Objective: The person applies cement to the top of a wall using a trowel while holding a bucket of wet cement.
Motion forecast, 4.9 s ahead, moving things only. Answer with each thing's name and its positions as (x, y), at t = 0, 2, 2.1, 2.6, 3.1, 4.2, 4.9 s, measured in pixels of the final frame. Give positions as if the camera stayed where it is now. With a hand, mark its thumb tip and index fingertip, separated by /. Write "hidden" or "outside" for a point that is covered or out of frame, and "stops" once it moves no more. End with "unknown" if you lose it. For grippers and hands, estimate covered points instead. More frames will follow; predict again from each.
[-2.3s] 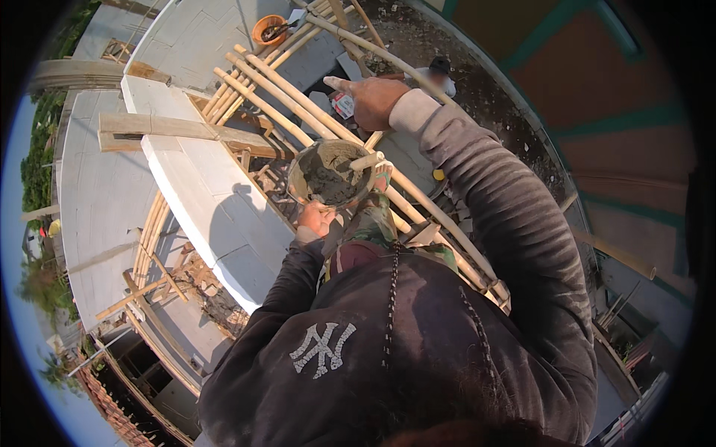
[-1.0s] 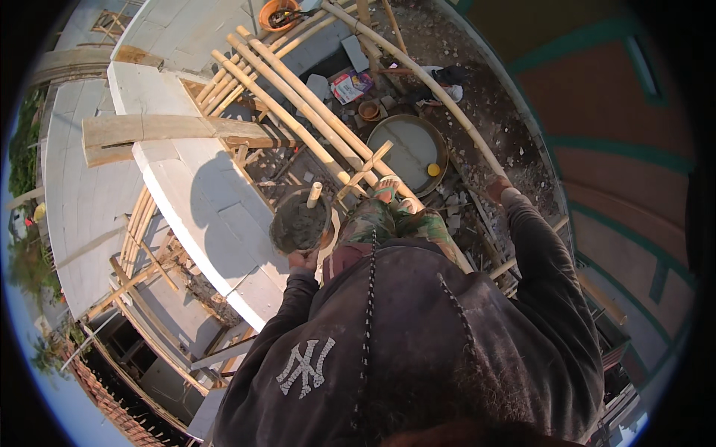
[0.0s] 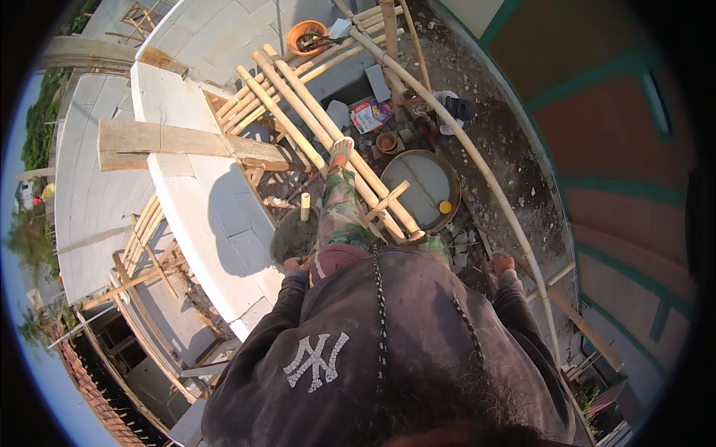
cement-caked bucket of wet cement: (298, 237) (295, 126) (301, 120) (297, 123) (293, 122) (289, 118) (285, 118)
wooden-handled trowel: (305, 213) (308, 113) (314, 107) (308, 112) (303, 111) (291, 109) (282, 106)
orange bucket holding tools: (308, 39) hidden hidden (311, 53) (322, 69) (395, 113) (401, 121)
left hand: (306, 257)/(306, 259) (297, 146)/(303, 143) (301, 141)/(307, 136) (299, 143)/(304, 139) (296, 140)/(302, 140) (291, 138)/(299, 138) (285, 140)/(292, 139)
right hand: (494, 254)/(489, 252) (305, 49)/(302, 50) (311, 36)/(308, 37) (318, 31)/(315, 33) (357, 94)/(355, 96) (423, 148)/(422, 142) (423, 148)/(423, 142)

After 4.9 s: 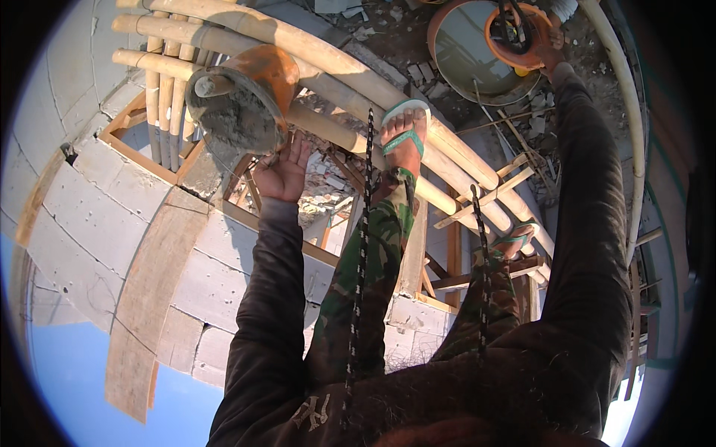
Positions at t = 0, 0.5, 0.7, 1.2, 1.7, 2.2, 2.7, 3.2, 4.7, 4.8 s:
cement-caked bucket of wet cement: (241, 103) (240, 99) (235, 95) (369, 115) (564, 306) (562, 385) (542, 404) (549, 394) (557, 395) (553, 407)
wooden-handled trowel: (218, 86) (229, 69) (228, 58) (439, 108) (560, 317) (545, 373) (533, 387) (525, 409) (537, 398) (541, 392)
orange bucket holding tools: (519, 36) (525, 7) stops
left hand: (272, 156)/(283, 134) (272, 145)/(265, 118) (256, 142)/(255, 122) (327, 192)/(331, 170) (520, 333)/(537, 311) (553, 396)/(565, 390) (552, 410)/(560, 406) (560, 401)/(568, 397) (565, 401)/(572, 399) (561, 411)/(567, 410)
right hand: (534, 55)/(531, 40) (560, 162)/(567, 151) (542, 266)/(544, 261) (480, 317)/(481, 316) (537, 341)/(537, 335) (541, 381)/(540, 368) (523, 395)/(536, 380) (516, 415)/(523, 405) (524, 404)/(528, 396) (531, 398)/(535, 390)

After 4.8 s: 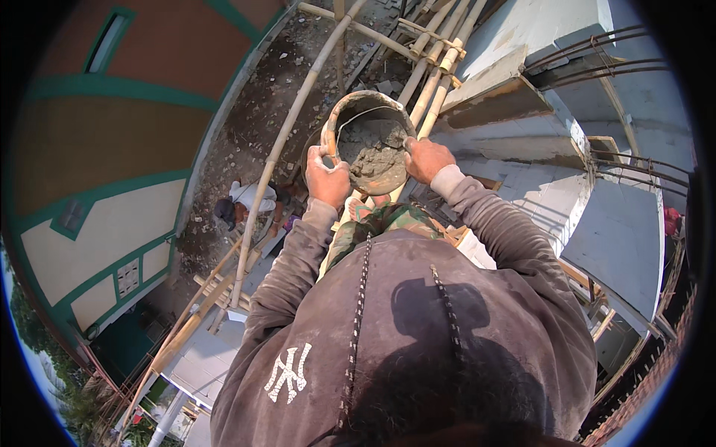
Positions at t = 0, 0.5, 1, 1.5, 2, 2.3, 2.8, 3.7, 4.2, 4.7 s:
cement-caked bucket of wet cement: (368, 143) (361, 138) (341, 136) (328, 139) (331, 152) (331, 164) (321, 174) (322, 176) (333, 165) (346, 160)
wooden-handled trowel: (403, 142) (381, 167) (375, 144) (368, 141) (373, 152) (376, 157) (372, 160) (370, 168) (388, 165) (551, 108)
left hand: (338, 162)/(333, 152) (349, 161)/(329, 145) (337, 157)/(322, 159) (325, 161)/(310, 165) (327, 171)/(313, 175) (332, 176)/(311, 177) (328, 184)/(310, 187) (327, 186)/(307, 189) (314, 190)/(306, 187) (317, 179)/(318, 182)
right hand: (409, 159)/(413, 145) (384, 170)/(385, 167) (377, 147)/(377, 146) (371, 144)/(372, 144) (375, 156)/(376, 156) (378, 160)/(381, 161) (373, 160)/(375, 164) (373, 167)/(376, 170) (406, 182)/(401, 180) (530, 121)/(537, 120)

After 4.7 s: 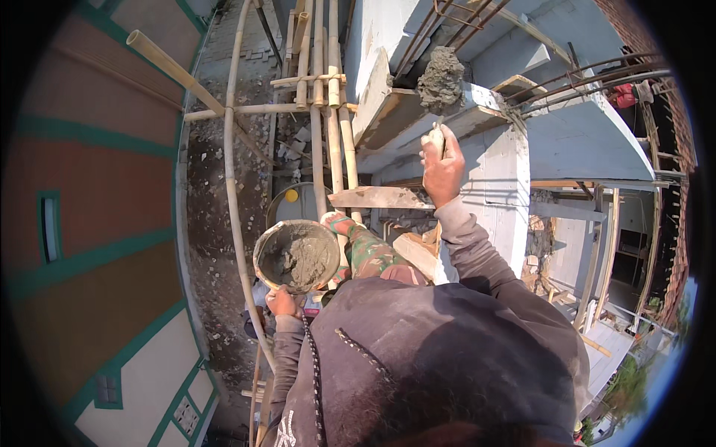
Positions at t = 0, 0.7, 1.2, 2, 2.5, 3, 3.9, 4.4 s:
cement-caked bucket of wet cement: (296, 256) (292, 236) (288, 262) (299, 295) (288, 273) (271, 271) (315, 219) (310, 223)
wooden-handled trowel: (440, 110) (431, 139) (400, 105) (428, 108) (316, 225) (305, 265) (335, 236) (442, 118)
left hand: (283, 285)/(285, 287) (283, 269)/(281, 270) (283, 292)/(288, 294) (302, 317)/(300, 317) (290, 295)/(284, 300) (259, 297)/(253, 297) (293, 248)/(282, 241) (293, 252)/(293, 253)
right hand: (425, 140)/(433, 130) (422, 144)/(427, 143) (387, 102)/(388, 106) (429, 102)/(426, 109) (334, 224)/(332, 214) (319, 260)/(314, 252) (351, 249)/(349, 250) (435, 149)/(439, 135)

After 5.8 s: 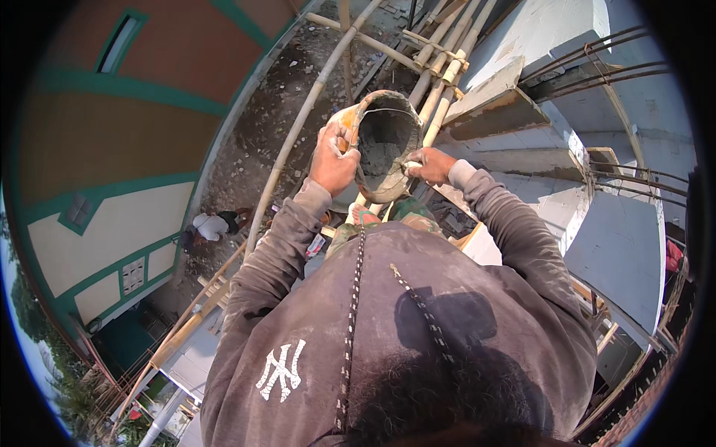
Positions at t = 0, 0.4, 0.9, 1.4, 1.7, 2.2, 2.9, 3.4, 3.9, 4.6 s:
cement-caked bucket of wet cement: (379, 145) (390, 151) (418, 125) (376, 137) (332, 165) (325, 175) (379, 132) (401, 121) (316, 166) (313, 157)
wooden-handled trowel: (401, 164) (397, 181) (426, 157) (545, 125) (537, 107) (403, 138) (380, 154) (414, 148) (544, 115) (390, 141)
left hand: (350, 152)/(346, 138) (360, 148)/(362, 136) (380, 131)/(375, 120) (345, 153)/(343, 150) (307, 184)/(308, 183) (305, 188)/(300, 190) (345, 137)/(343, 123) (362, 124)/(356, 120) (302, 181)/(305, 183) (303, 188)/(303, 183)
right hand: (409, 172)/(410, 167) (403, 192)/(398, 187) (437, 176)/(431, 172) (527, 143)/(536, 137) (519, 107)/(534, 112) (420, 162)/(421, 147) (387, 165)/(388, 154) (428, 170)/(419, 162) (522, 126)/(539, 126) (411, 157)/(402, 150)

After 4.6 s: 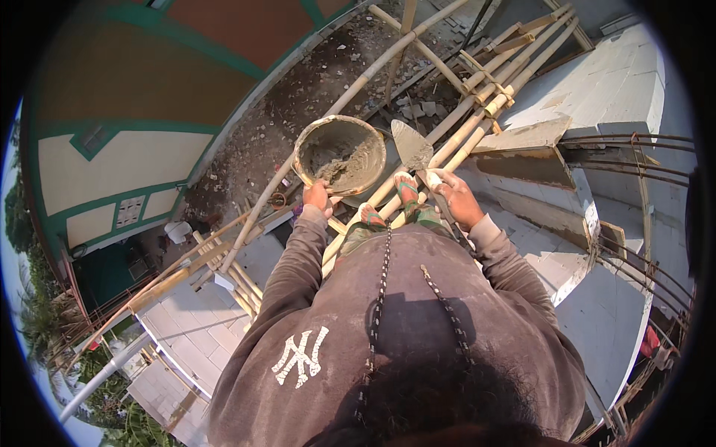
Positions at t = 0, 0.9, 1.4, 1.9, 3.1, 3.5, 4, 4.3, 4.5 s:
cement-caked bucket of wet cement: (340, 155) (351, 94) (353, 81) (403, 80) (451, 152) (406, 141) (436, 115) (442, 107) (445, 110)
wooden-handled trowel: (421, 163) (373, 79) (383, 99) (440, 94) (579, 196) (574, 179) (469, 137) (440, 133) (463, 120)
left hand: (322, 183)/(324, 177) (338, 133)/(323, 114) (336, 125)/(315, 106) (374, 114)/(355, 78) (419, 163)/(418, 149) (381, 157)/(376, 145) (396, 137)/(394, 119) (397, 130)/(399, 98) (399, 132)/(393, 95)
right hand: (437, 184)/(430, 175) (397, 99)/(393, 87) (413, 115)/(394, 93) (453, 102)/(456, 105) (586, 206)/(579, 205) (587, 186)/(578, 185) (473, 169)/(475, 141) (461, 170)/(451, 140) (469, 160)/(468, 130)

